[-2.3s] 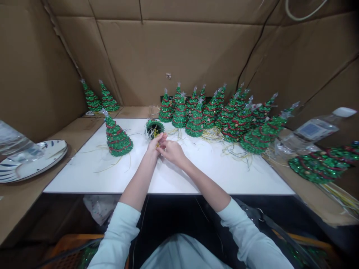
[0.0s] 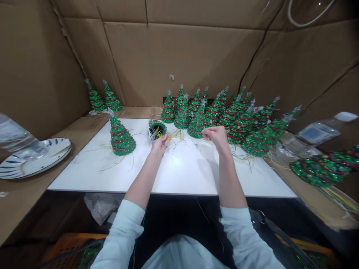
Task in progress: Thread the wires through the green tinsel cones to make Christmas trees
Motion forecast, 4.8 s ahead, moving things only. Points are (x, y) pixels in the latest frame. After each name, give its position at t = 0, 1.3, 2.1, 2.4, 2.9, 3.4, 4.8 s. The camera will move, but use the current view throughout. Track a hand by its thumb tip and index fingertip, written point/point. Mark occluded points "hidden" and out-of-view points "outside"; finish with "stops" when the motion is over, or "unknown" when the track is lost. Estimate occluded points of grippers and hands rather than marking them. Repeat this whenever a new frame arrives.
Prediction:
right hand: (200, 132)/(198, 134) (182, 138)/(183, 138) (195, 131)/(193, 133) (183, 136)/(181, 137) (175, 139)/(173, 139) (177, 139)/(178, 139) (183, 137)/(182, 138)

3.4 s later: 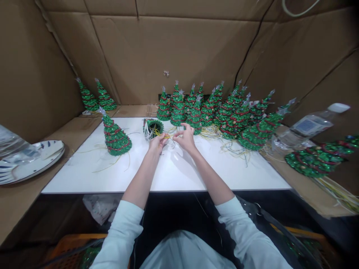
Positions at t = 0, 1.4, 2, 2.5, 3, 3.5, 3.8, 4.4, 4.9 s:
right hand: (174, 137)/(174, 137) (179, 134)/(178, 136) (179, 147)/(179, 146) (175, 148)/(176, 149) (184, 150)/(184, 151) (158, 147)/(163, 153) (160, 151)/(165, 156) (179, 138)/(181, 142) (187, 134)/(189, 134)

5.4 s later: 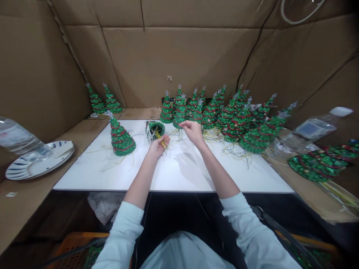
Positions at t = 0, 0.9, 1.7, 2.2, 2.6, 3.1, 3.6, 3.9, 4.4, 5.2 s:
green tinsel tree with wires: (155, 129) (155, 129) (155, 129) (155, 129) (155, 129) (153, 131) (152, 130) (153, 131) (157, 133) (163, 131)
bundle of yellow wires: (163, 142) (151, 146) (149, 142) (152, 141) (157, 143) (157, 139) (154, 141) (155, 144) (156, 144) (163, 135)
green tinsel tree with star: (167, 110) (167, 110) (167, 110) (167, 110) (167, 110) (167, 110) (167, 110) (167, 110) (167, 110) (160, 106)
left hand: (164, 138)/(166, 134) (154, 141)/(157, 136) (142, 136)/(148, 135) (149, 140)/(152, 138) (160, 139)/(161, 142) (163, 140)/(162, 146) (153, 139)/(149, 136) (152, 139)/(147, 137) (160, 132)/(157, 140) (163, 139)/(165, 138)
right hand: (184, 126)/(178, 127) (166, 135)/(163, 142) (159, 147)/(161, 147) (166, 143)/(166, 142) (163, 149)/(163, 148) (156, 135)/(158, 138) (154, 133)/(153, 133) (154, 135)/(152, 137) (165, 115)/(167, 114) (157, 101)/(162, 96)

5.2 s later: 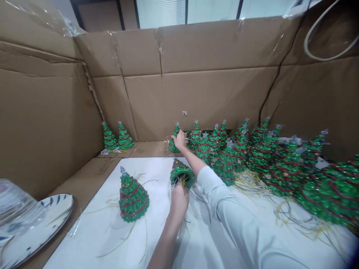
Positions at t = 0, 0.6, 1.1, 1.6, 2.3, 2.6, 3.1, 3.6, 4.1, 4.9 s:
green tinsel tree with wires: (182, 174) (189, 177) (185, 176) (191, 177) (190, 175) (189, 175) (196, 182) (199, 186) (201, 188) (197, 186)
bundle of yellow wires: (183, 183) (187, 188) (181, 184) (190, 195) (187, 195) (185, 194) (192, 200) (195, 202) (198, 202) (195, 199)
left hand: (184, 190)/(187, 186) (191, 189)/(193, 188) (187, 186)/(188, 183) (196, 187)/(196, 188) (187, 179)/(185, 181) (185, 179)/(184, 180) (192, 185)/(191, 181) (191, 180)/(190, 179) (191, 178)/(195, 174) (195, 180)/(192, 176)
right hand: (173, 136)/(178, 130) (188, 138)/(186, 134) (200, 142)/(196, 134) (202, 146)/(201, 131) (191, 182)/(186, 189) (190, 183)/(184, 185) (198, 190)/(199, 187) (210, 180)/(206, 177) (215, 179)/(209, 175) (198, 183)/(195, 182)

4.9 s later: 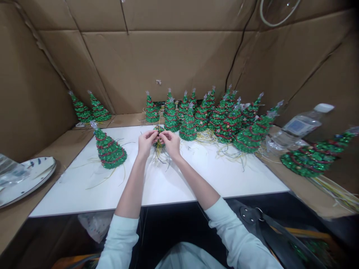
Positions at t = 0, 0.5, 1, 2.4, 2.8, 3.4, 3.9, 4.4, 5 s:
left hand: (158, 132)/(158, 131) (158, 133)/(156, 131) (159, 134)/(157, 131) (151, 129)/(150, 129) (157, 131)/(156, 131) (159, 133)/(158, 132) (159, 133)/(159, 133) (164, 139)/(164, 136) (160, 134)/(160, 133)
right hand: (160, 134)/(159, 135) (161, 139)/(158, 138) (161, 139)/(157, 138) (162, 142)/(159, 141) (159, 132)/(159, 130) (161, 135)/(157, 134) (160, 135)/(158, 135) (162, 133)/(160, 133) (163, 133)/(160, 133)

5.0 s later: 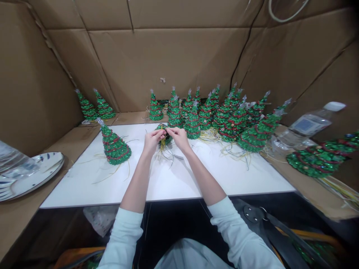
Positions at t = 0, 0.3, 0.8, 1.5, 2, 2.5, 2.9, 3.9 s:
left hand: (164, 131)/(164, 130) (154, 125)/(154, 126) (151, 125)/(150, 127) (162, 130)/(162, 131) (167, 133)/(168, 132) (167, 134)/(168, 132) (166, 135)/(168, 133) (161, 131)/(161, 131)
right hand: (167, 130)/(164, 130) (167, 146)/(166, 142) (168, 137)/(165, 139) (169, 130)/(169, 130) (168, 131)/(167, 132) (168, 133)/(165, 133) (167, 136)/(162, 134) (164, 152)/(161, 152)

